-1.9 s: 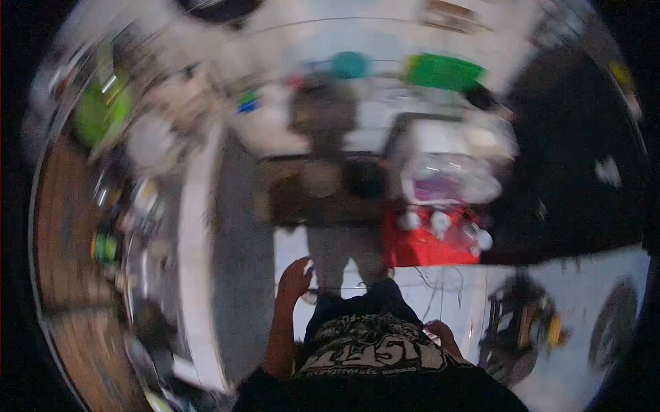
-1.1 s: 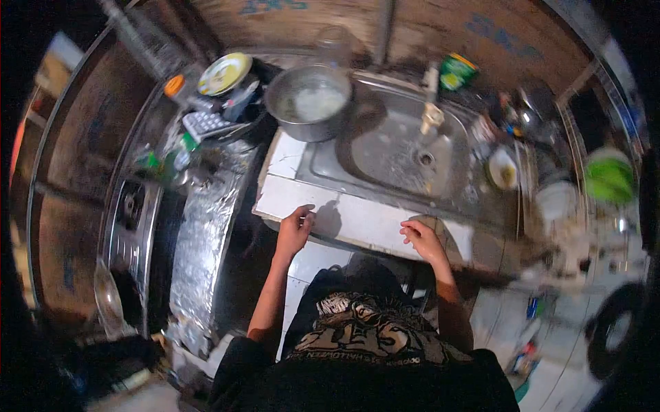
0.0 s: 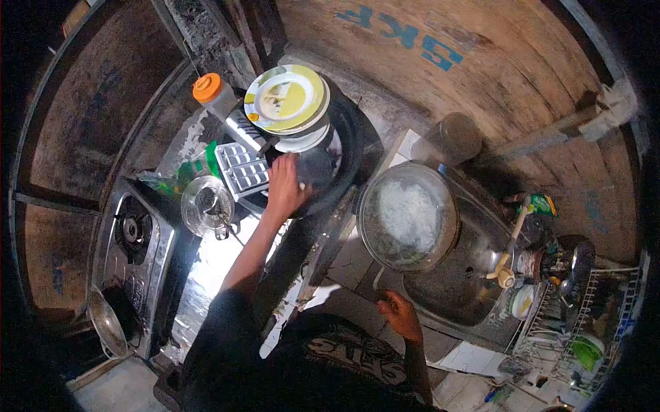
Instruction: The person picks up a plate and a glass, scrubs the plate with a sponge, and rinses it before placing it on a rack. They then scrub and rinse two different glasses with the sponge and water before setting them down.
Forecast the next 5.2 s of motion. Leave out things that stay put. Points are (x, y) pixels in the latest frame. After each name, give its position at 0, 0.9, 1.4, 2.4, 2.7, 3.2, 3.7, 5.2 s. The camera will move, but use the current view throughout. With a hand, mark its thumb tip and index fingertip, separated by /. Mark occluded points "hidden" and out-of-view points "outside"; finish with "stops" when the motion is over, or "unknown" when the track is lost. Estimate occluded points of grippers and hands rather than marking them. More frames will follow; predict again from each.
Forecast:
yellow and white patterned plate: (284, 97) (285, 97) (286, 95) (352, 297) (425, 302) (463, 264) (462, 248) (462, 248)
translucent cup with red mark: (313, 167) (458, 276) hidden hidden hidden hidden hidden hidden
tall glass with dark lettering: (245, 130) (245, 130) (245, 130) (245, 130) (245, 130) (245, 130) (245, 130) (451, 285)
left hand: (308, 183)/(298, 154) (247, 99)/(239, 93) (250, 91)/(248, 92) (316, 300)/(316, 294) (376, 314)/(374, 303) (354, 290)/(354, 280) (250, 148)/(228, 146) (275, 173)/(273, 168)
right hand: (381, 302)/(384, 292) (454, 276)/(474, 276) (433, 295)/(449, 289) (392, 318)/(389, 309) (447, 330)/(444, 323) (472, 286)/(471, 281) (443, 303)/(443, 298) (442, 301)/(462, 280)

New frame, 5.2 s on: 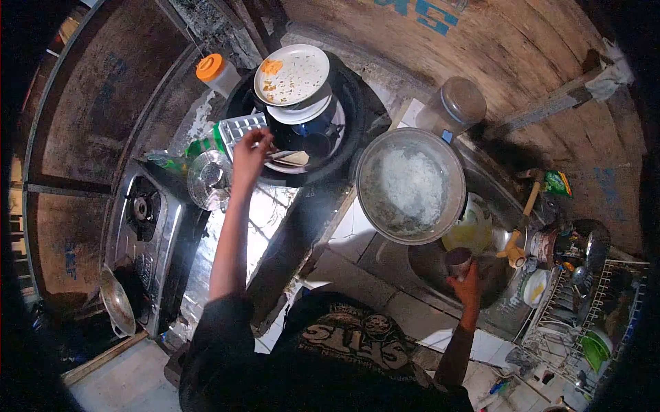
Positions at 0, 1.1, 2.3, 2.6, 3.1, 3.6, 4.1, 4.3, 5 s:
large white deep plate: (292, 75) (317, 95) (479, 278) (488, 260) (495, 255) (500, 247) (514, 248) (520, 248) (524, 256)
tall glass with dark lettering: (459, 263) (462, 272) (466, 290) (467, 294) (467, 294) (467, 294) (467, 294) (489, 268) (462, 252)
left hand: (271, 139)/(269, 134) (285, 134)/(294, 140) (428, 299)/(420, 286) (442, 279)/(435, 273) (470, 235)/(466, 230) (482, 232)/(482, 226) (486, 236)/(482, 233) (477, 273)/(483, 250) (445, 248)/(436, 233)
right hand: (448, 279)/(470, 257) (455, 271)/(472, 259) (491, 297)/(492, 290) (497, 281)/(498, 275) (505, 272)/(506, 264) (506, 266)/(506, 256) (525, 265)/(529, 258) (530, 266)/(536, 258) (528, 272)/(537, 264)

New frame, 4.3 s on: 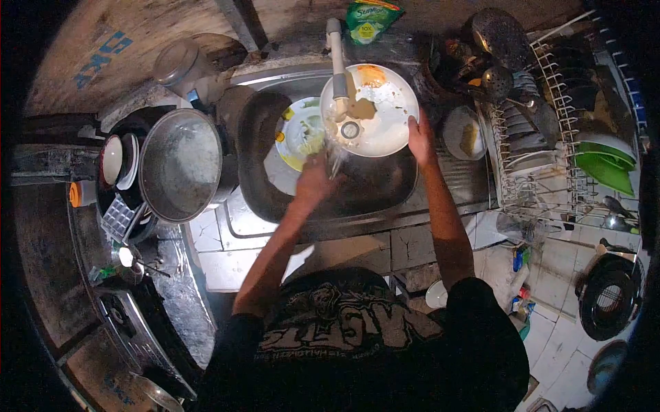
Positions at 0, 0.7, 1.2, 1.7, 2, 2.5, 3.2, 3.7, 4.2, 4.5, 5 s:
large white deep plate: (369, 110) (370, 116) (331, 169) (331, 177) (301, 157) (299, 148) (354, 181) (304, 196) (291, 190) stops
tall glass with dark lettering: (334, 163) (291, 171) (271, 176) hidden hidden hidden (287, 191) hidden hidden hidden hidden
left hand: (338, 176)/(324, 148) (269, 181)/(258, 174) (264, 189)/(250, 177) (290, 178)/(295, 176) (272, 171)/(264, 153) (268, 167)/(256, 145) (308, 174)/(319, 170) (275, 190)/(273, 171) (256, 192)/(249, 171) (245, 198)/(237, 173) (242, 200)/(239, 179)
right hand: (411, 118)/(415, 105) (406, 127)/(413, 109) (372, 164)/(374, 154) (370, 166)/(367, 160) (348, 146)/(343, 141) (406, 149)/(402, 139) (452, 133)/(467, 125) (458, 132)/(467, 121) (473, 121)/(474, 125) (467, 123)/(478, 125) (478, 120)/(476, 116)

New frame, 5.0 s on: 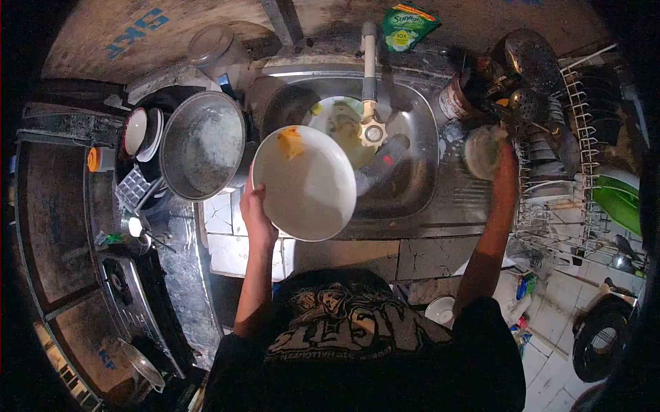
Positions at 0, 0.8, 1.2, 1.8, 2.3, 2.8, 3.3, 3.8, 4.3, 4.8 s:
large white deep plate: (304, 183) (301, 210) (307, 212) (304, 190) (318, 206) (303, 201) (303, 201) (325, 205) (297, 206) (284, 188)
yellow sponge: hidden (309, 181) (317, 174) (309, 192) (306, 161) (303, 208) (329, 163) (288, 164) (281, 159) (329, 203)
left hand: (259, 187)/(259, 167) (248, 210)/(265, 194) (251, 208)/(270, 195) (254, 197)/(265, 172) (266, 207)/(274, 181) (247, 203)/(261, 186) (241, 196)/(258, 169) (264, 204)/(278, 184) (239, 207)/(250, 185) (219, 200)/(239, 180)
right hand: (501, 141)/(500, 136) (326, 189)/(310, 175) (328, 185)/(315, 172) (323, 203)/(312, 184) (316, 184)/(305, 163) (316, 209)/(294, 188) (339, 163)/(342, 161) (298, 177)/(295, 157) (289, 169)/(291, 150) (341, 201)/(327, 195)

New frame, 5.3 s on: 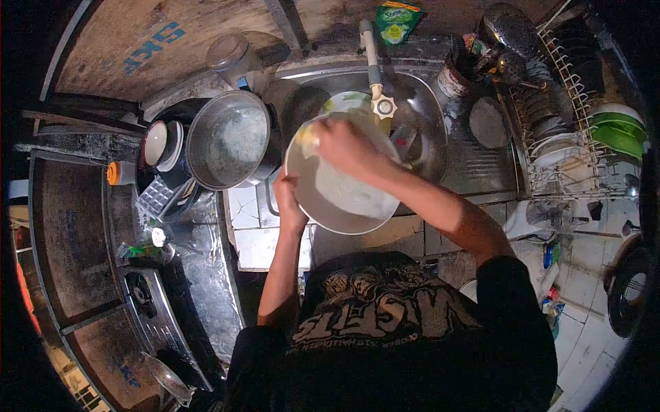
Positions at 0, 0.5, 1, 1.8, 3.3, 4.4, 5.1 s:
large white deep plate: (342, 174) (331, 172) (307, 156) (324, 165) (338, 149) (278, 118) (275, 110)
yellow sponge: (307, 135) (285, 149) (302, 190) (357, 115) (357, 83) (312, 165) (298, 177)
left hand: (291, 177)/(301, 162) (277, 179)/(289, 159) (252, 174)/(261, 154) (255, 177)/(267, 160) (334, 172)/(330, 142) (223, 139)/(237, 118) (212, 144)/(225, 120)
right hand: (322, 146)/(323, 133) (297, 152)/(296, 145) (312, 195)/(302, 176) (368, 126)/(355, 120) (336, 106)/(339, 85) (309, 161)/(293, 137) (299, 163)/(280, 143)

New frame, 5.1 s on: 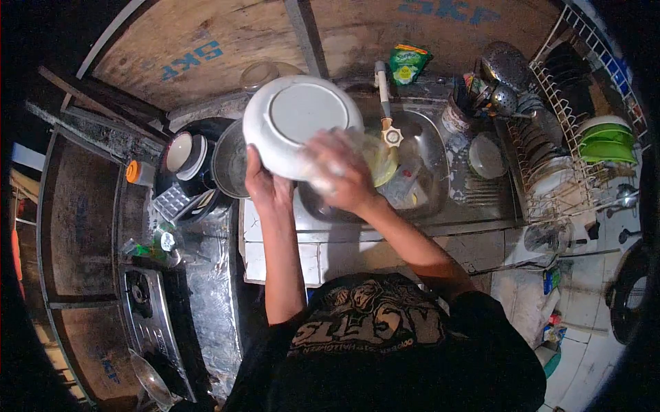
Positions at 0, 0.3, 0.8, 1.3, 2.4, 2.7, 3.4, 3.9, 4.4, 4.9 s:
large white deep plate: (303, 128) (318, 155) (320, 154) (302, 147) (327, 169) (318, 161) (340, 205) (387, 175) (411, 174) (382, 180)
yellow sponge: (321, 175) (330, 91) (318, 145) (336, 148) (316, 114) (362, 161) (492, 146) (491, 153) stops
left hand: (248, 147)/(260, 130) (255, 170)/(270, 152) (270, 168)/(280, 152) (247, 167)/(257, 151) (265, 172)/(276, 158) (265, 172)/(276, 159) (294, 212)/(304, 203) (352, 170)/(359, 168) (388, 168)/(380, 170) (363, 182)/(362, 175)
right hand: (320, 170)/(307, 151) (329, 101)/(324, 92) (322, 151)/(305, 122) (337, 158)/(318, 136) (313, 118)/(307, 111) (356, 171)/(348, 155) (490, 139)/(499, 136) (413, 161)/(419, 160) (435, 162)/(441, 151) (365, 159)/(366, 148)

